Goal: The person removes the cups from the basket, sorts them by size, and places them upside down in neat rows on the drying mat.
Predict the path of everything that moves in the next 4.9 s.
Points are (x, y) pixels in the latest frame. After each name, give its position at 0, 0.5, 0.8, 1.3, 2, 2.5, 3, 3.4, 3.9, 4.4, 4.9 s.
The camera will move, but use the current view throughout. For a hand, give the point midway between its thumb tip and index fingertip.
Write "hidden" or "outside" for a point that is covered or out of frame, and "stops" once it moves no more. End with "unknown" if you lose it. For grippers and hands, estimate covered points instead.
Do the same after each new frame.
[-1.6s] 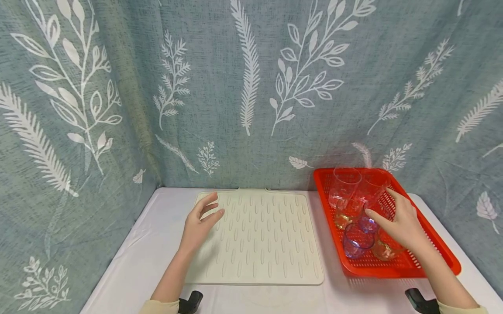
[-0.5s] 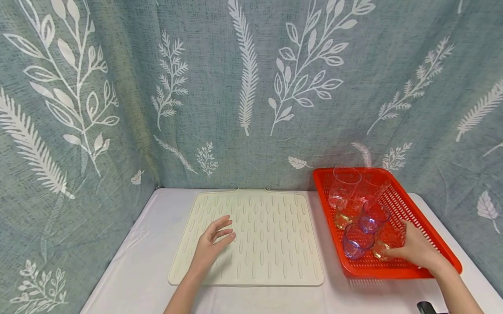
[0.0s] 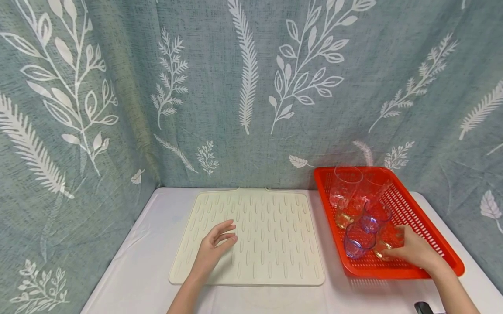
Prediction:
small green transparent cup: (389, 242) (389, 242) (392, 239) (400, 229) (367, 216) (322, 218) (292, 231) (278, 244) (272, 250) (273, 250) (269, 238)
left hand: (226, 226) (227, 228) (225, 227) (225, 228) (231, 228) (235, 228) (244, 232) (253, 236) (260, 241) (257, 241) (246, 230)
right hand: (373, 236) (374, 236) (377, 231) (385, 223) (350, 208) (305, 212) (277, 226) (264, 239) (260, 248) (259, 247) (263, 234)

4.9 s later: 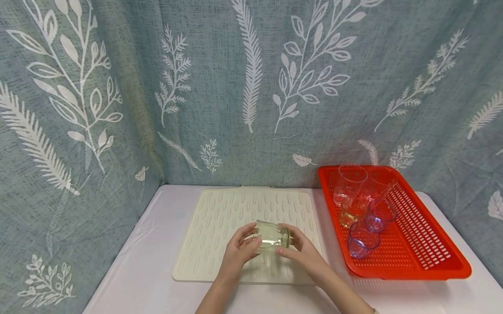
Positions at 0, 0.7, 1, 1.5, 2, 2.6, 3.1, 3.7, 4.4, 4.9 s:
small green transparent cup: (272, 237) (269, 235) (268, 236) (269, 240) (268, 239) (253, 223) (237, 208) (224, 201) stops
left hand: (249, 228) (244, 228) (241, 228) (193, 216) (180, 223) (182, 227) stops
right hand: (266, 233) (267, 231) (266, 231) (268, 232) (265, 231) (247, 217) (229, 201) (215, 193) (216, 194) (228, 199)

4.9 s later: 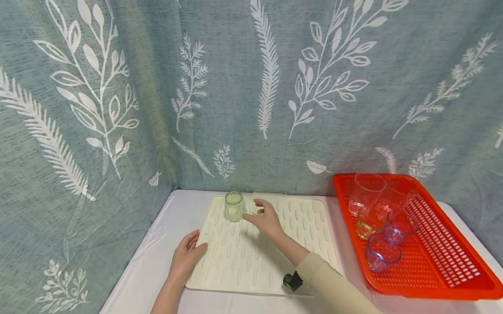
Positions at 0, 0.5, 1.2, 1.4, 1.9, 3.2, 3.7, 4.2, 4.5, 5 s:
right hand: (240, 205) (256, 213) (289, 223) (306, 222) (351, 222) (374, 247) (371, 249) (367, 248) stops

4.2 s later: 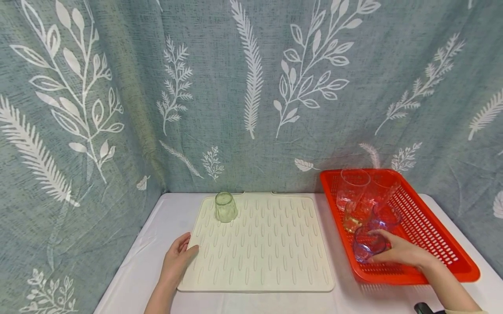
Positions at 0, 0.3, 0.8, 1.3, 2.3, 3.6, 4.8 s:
small blue transparent cup: (369, 244) (368, 245) (368, 244) (369, 234) (344, 226) (291, 255) (281, 264)
left hand: (186, 237) (185, 237) (185, 237) (185, 237) (185, 237) (186, 234) (270, 252)
right hand: (355, 242) (355, 242) (354, 241) (357, 230) (329, 221) (279, 252) (268, 261)

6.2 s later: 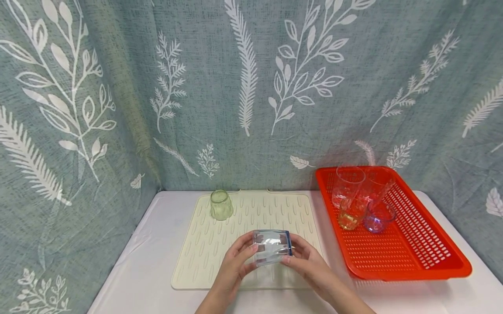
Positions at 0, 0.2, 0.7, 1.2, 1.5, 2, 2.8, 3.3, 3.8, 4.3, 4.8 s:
small blue transparent cup: (272, 246) (271, 246) (267, 242) (266, 232) (265, 228) (260, 223) (250, 206) (246, 203) stops
left hand: (245, 235) (245, 235) (224, 231) (178, 230) (178, 234) stops
right hand: (271, 242) (270, 242) (266, 237) (264, 225) (262, 222) (255, 216) (240, 199) (237, 195) (238, 196) (247, 200) (256, 214)

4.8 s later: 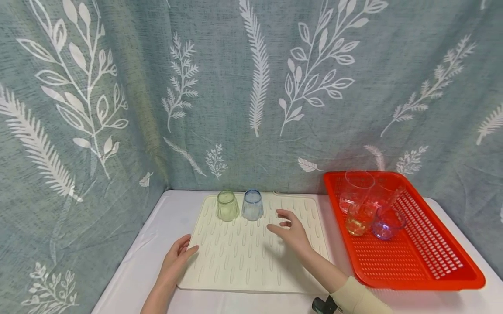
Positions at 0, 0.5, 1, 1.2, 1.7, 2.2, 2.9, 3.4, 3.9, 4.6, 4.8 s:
right hand: (262, 216) (282, 221) (323, 216) (341, 212) (366, 214) (383, 216) (378, 222) (372, 221) stops

